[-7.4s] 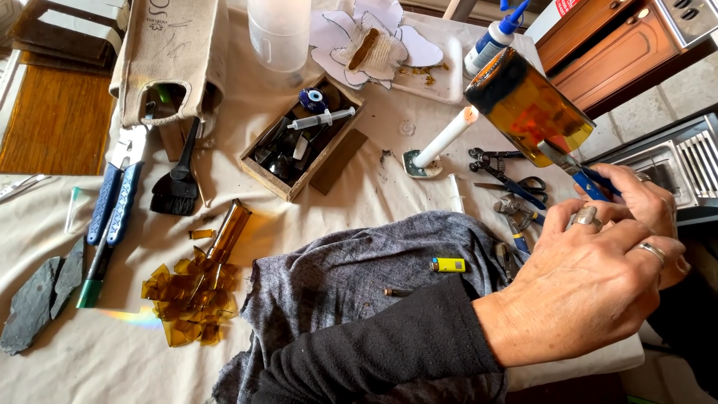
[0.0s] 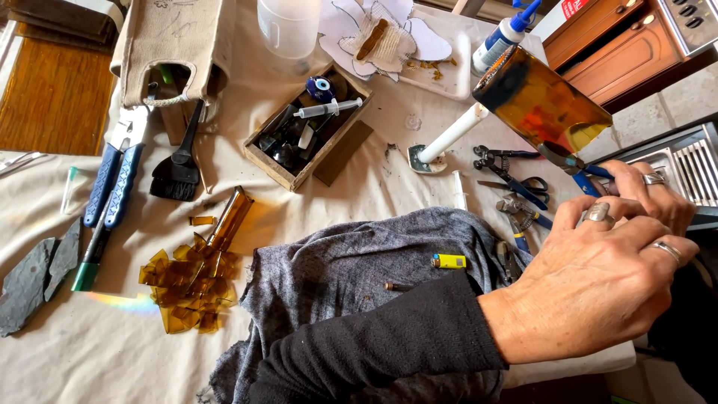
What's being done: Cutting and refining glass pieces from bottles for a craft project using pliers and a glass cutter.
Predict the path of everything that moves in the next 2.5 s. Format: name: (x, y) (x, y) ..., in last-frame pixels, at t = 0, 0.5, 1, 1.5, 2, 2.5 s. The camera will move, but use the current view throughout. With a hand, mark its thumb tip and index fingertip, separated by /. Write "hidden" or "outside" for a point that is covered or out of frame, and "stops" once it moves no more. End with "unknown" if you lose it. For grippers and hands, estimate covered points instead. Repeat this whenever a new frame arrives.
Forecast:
amber glass bottle body: (542, 105) (543, 106) (540, 108) (558, 99) (534, 157) (425, 268)
blue-handled narrow-jaw pliers: (577, 171) (578, 171) (574, 173) (601, 173) (598, 232) (492, 337)
left hand: (654, 293)/(676, 261) (653, 291)/(675, 261) (654, 296)/(675, 264) (668, 337)/(689, 312) outside unknown

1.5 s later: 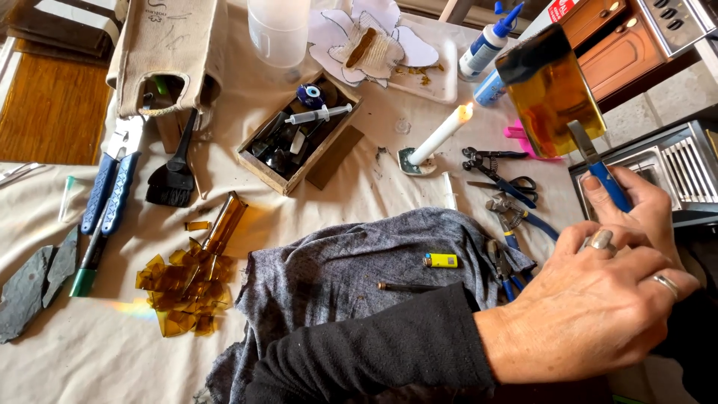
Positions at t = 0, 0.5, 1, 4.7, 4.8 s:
amber glass bottle body: (550, 94) (529, 151) (424, 261) (353, 300) (353, 300)
blue-handled narrow-jaw pliers: (595, 165) (590, 222) (488, 323) (441, 312) (441, 312)
blue-handled wide-jaw running pliers: (501, 273) (501, 273) (501, 273) (489, 296) (490, 306)
left hand: (658, 323)/(678, 298) outside unknown
right hand: (586, 181)/(587, 191) (588, 248)/(572, 254) (493, 350)/(478, 353) (512, 336)/(523, 311) (517, 353)/(528, 324)

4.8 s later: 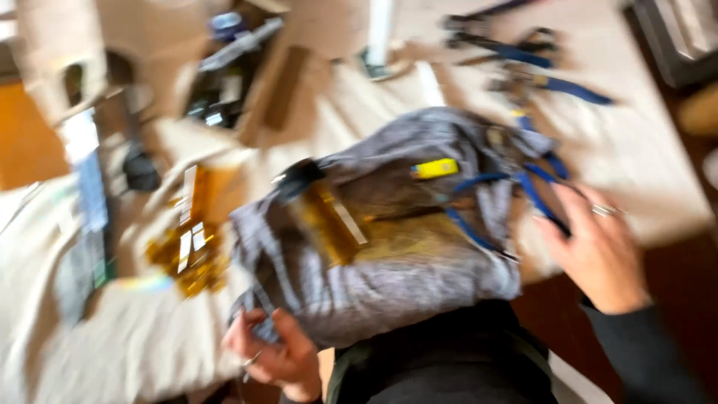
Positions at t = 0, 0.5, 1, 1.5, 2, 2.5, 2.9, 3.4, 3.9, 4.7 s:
amber glass bottle body: (322, 213) (322, 213) (322, 213) (322, 213) (314, 199) (312, 199) (314, 201) stops
blue-handled wide-jaw running pliers: (522, 172) (554, 153) (484, 276) (426, 280) (398, 282) (383, 270) (374, 257) (375, 256) stops
left hand: (273, 311)/(240, 313) (276, 312)/(246, 310) (304, 299)/(293, 309) (336, 248)/(325, 246) (322, 248)/(319, 253) (322, 249)/(321, 255) (323, 250)/(324, 257) (326, 253)/(325, 257) stops
right hand: (546, 220)/(563, 186) (582, 194)/(579, 207) (519, 338)/(503, 323) (460, 336)/(457, 349) (432, 335)/(405, 340) (415, 329)/(393, 326) (403, 316)/(382, 307) (409, 307)/(402, 317) (410, 310)/(411, 314) (404, 315)/(405, 315)

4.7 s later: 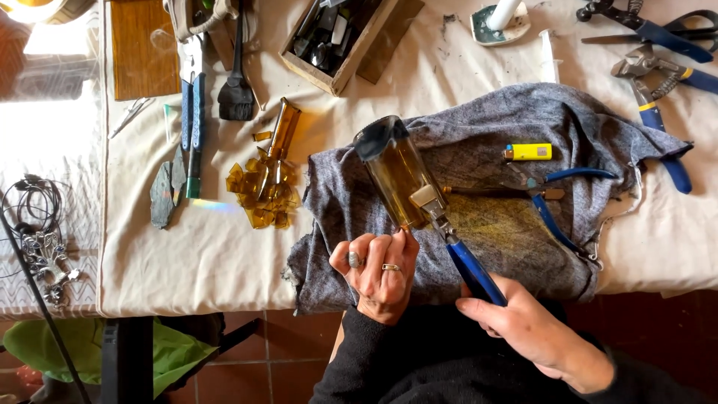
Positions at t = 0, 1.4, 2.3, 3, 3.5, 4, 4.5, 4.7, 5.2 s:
amber glass bottle body: (399, 173) (396, 173) (382, 170) (382, 170) (383, 171) (382, 169) (384, 171) (387, 174) (426, 157)
blue-handled wide-jaw running pliers: (450, 238) (448, 247) (453, 265) (437, 245) (437, 235) (437, 232) (436, 236) (434, 235) (461, 227)
left hand: (400, 228)/(401, 233) (399, 226)/(398, 234) (381, 223)/(373, 229) (387, 225)/(380, 232) (388, 227)/(382, 233) (388, 227)/(382, 232) (389, 227)/(382, 232) (388, 226)/(381, 232) (401, 228)/(383, 234)
right hand: (461, 307)/(461, 307) (466, 324)/(446, 297) (479, 351)/(447, 286) (470, 325)/(436, 277) (467, 312)/(443, 289) (443, 290)/(460, 305) (438, 301)/(448, 308) (442, 303)/(440, 305) (464, 305)/(450, 294)

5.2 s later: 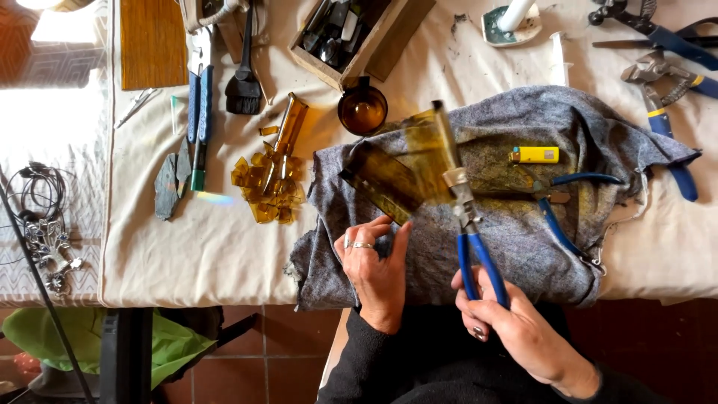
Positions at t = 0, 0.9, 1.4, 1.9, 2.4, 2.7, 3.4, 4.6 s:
amber glass bottle body: (432, 155) (502, 153) (507, 150) (501, 147) (501, 141) stops
blue-handled narrow-jaw pliers: (550, 192) (550, 192) (550, 192) (550, 192) (550, 192) (550, 192) (550, 192) (614, 58)
blue-handled wide-jaw running pliers: (467, 224) (544, 215) (552, 203) (564, 216) (624, 193) (700, 152) (685, 151) (685, 151)
left hand: (407, 225)/(389, 231) (356, 259)/(335, 248) (358, 255)/(338, 244) (360, 255)/(341, 245) (360, 258)/(339, 246) (359, 257)/(339, 247) (358, 258)/(326, 259) (351, 248)/(316, 249)
right hand: (468, 302)/(453, 292) (589, 296)/(499, 265) (620, 286)/(510, 253) (646, 314)/(598, 268) (698, 306)/(641, 235) outside/(701, 207) (647, 235)/(684, 185) (646, 66)/(619, 12)

